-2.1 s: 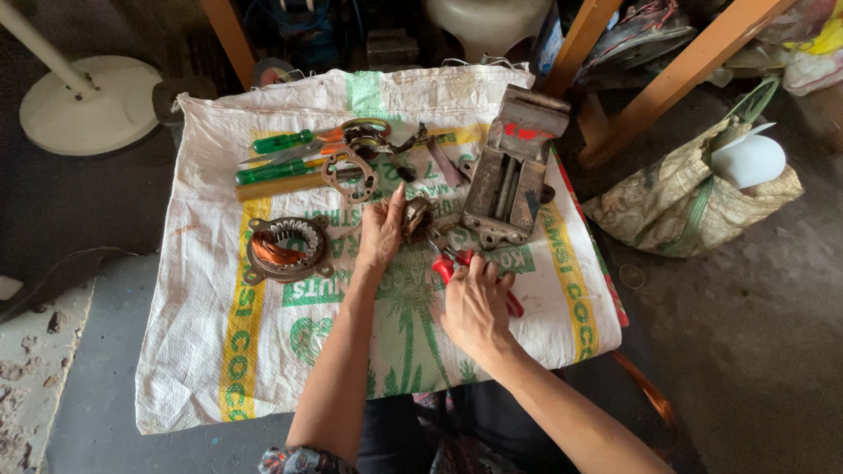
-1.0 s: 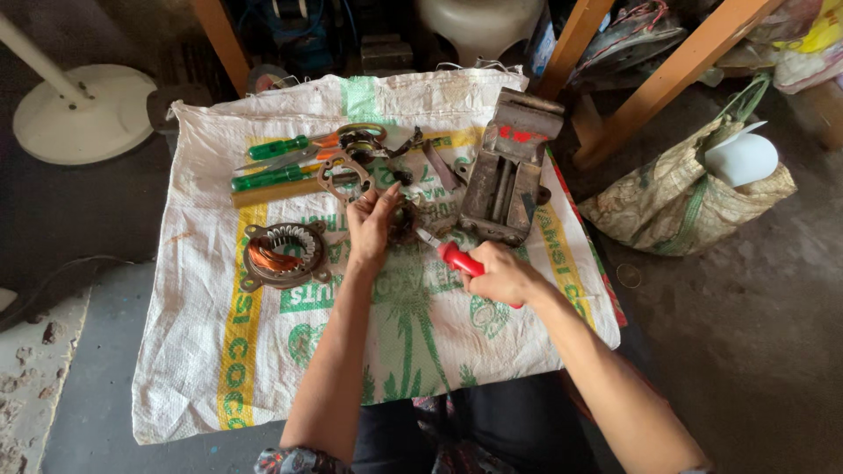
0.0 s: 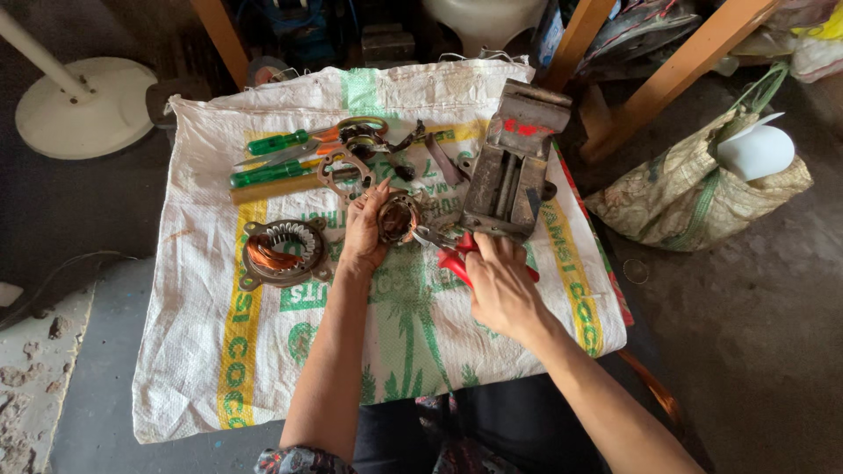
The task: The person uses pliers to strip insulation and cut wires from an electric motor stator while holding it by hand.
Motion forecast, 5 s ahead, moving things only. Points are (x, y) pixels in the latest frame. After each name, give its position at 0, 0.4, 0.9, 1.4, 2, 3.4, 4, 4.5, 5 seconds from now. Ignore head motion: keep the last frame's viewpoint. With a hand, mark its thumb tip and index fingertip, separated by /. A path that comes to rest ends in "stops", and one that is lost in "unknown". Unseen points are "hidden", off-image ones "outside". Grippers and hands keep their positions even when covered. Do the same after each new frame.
right hand: (489, 285)/(483, 272) (474, 294)/(474, 277) (488, 276)/(478, 256) (475, 292)/(473, 291) (485, 297)/(481, 298) (463, 271)/(480, 245) (436, 286)/(474, 249) (441, 274)/(477, 261) (470, 279)/(470, 256)

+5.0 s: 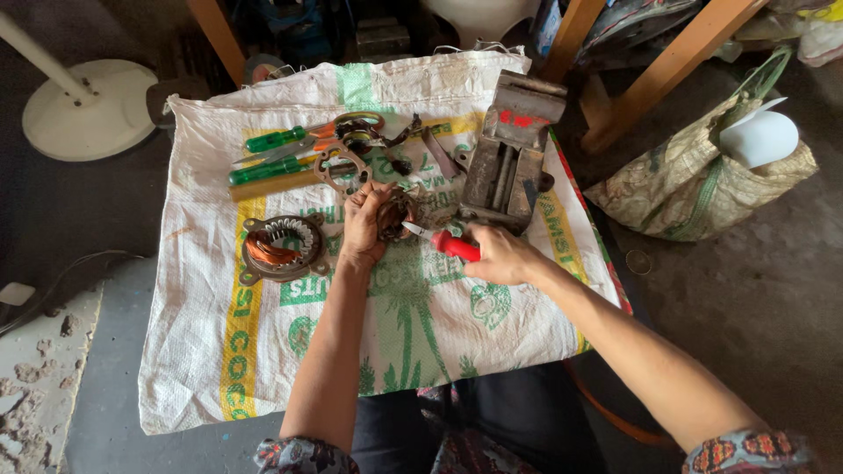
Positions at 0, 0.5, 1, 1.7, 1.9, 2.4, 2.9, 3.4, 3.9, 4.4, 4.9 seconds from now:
right hand: (468, 273)/(468, 250) (472, 282)/(470, 274) (465, 272)/(459, 268) (435, 275)/(468, 240) (431, 273)/(470, 232) (430, 279)/(464, 252) (470, 273)/(470, 236) (488, 276)/(486, 272) (479, 281)/(481, 274) (475, 271)/(474, 255) (464, 277)/(465, 264)

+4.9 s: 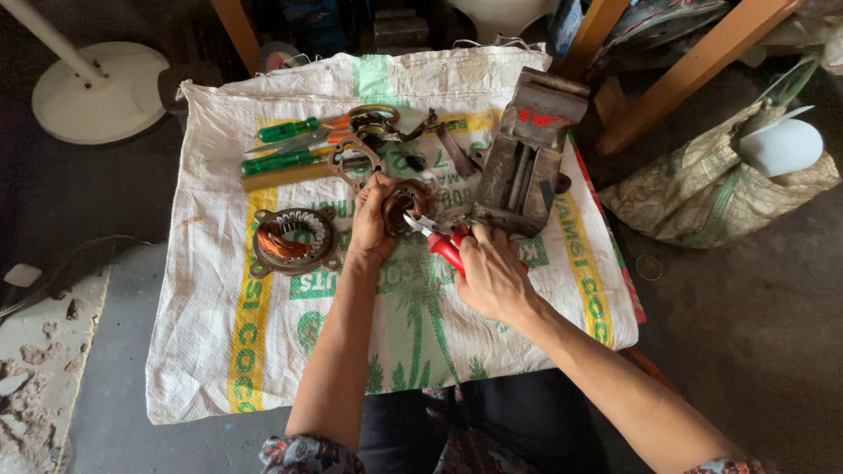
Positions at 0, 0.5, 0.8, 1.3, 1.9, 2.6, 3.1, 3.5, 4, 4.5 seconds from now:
left hand: (389, 184)/(395, 188) (379, 179)/(394, 187) (384, 187)/(394, 185) (376, 192)/(392, 185) (379, 193)/(393, 188) (395, 182)/(408, 185) (383, 179)/(395, 172) (381, 178)/(402, 175) (383, 177)/(403, 174) (389, 176)/(409, 175)
right hand: (472, 274)/(473, 261) (452, 259)/(478, 229) (427, 269)/(465, 241) (427, 265)/(467, 235) (422, 264)/(467, 235) (469, 272)/(468, 263) (466, 266)/(471, 219) (479, 263)/(476, 263) (484, 269)/(477, 262) (478, 263)/(478, 260)

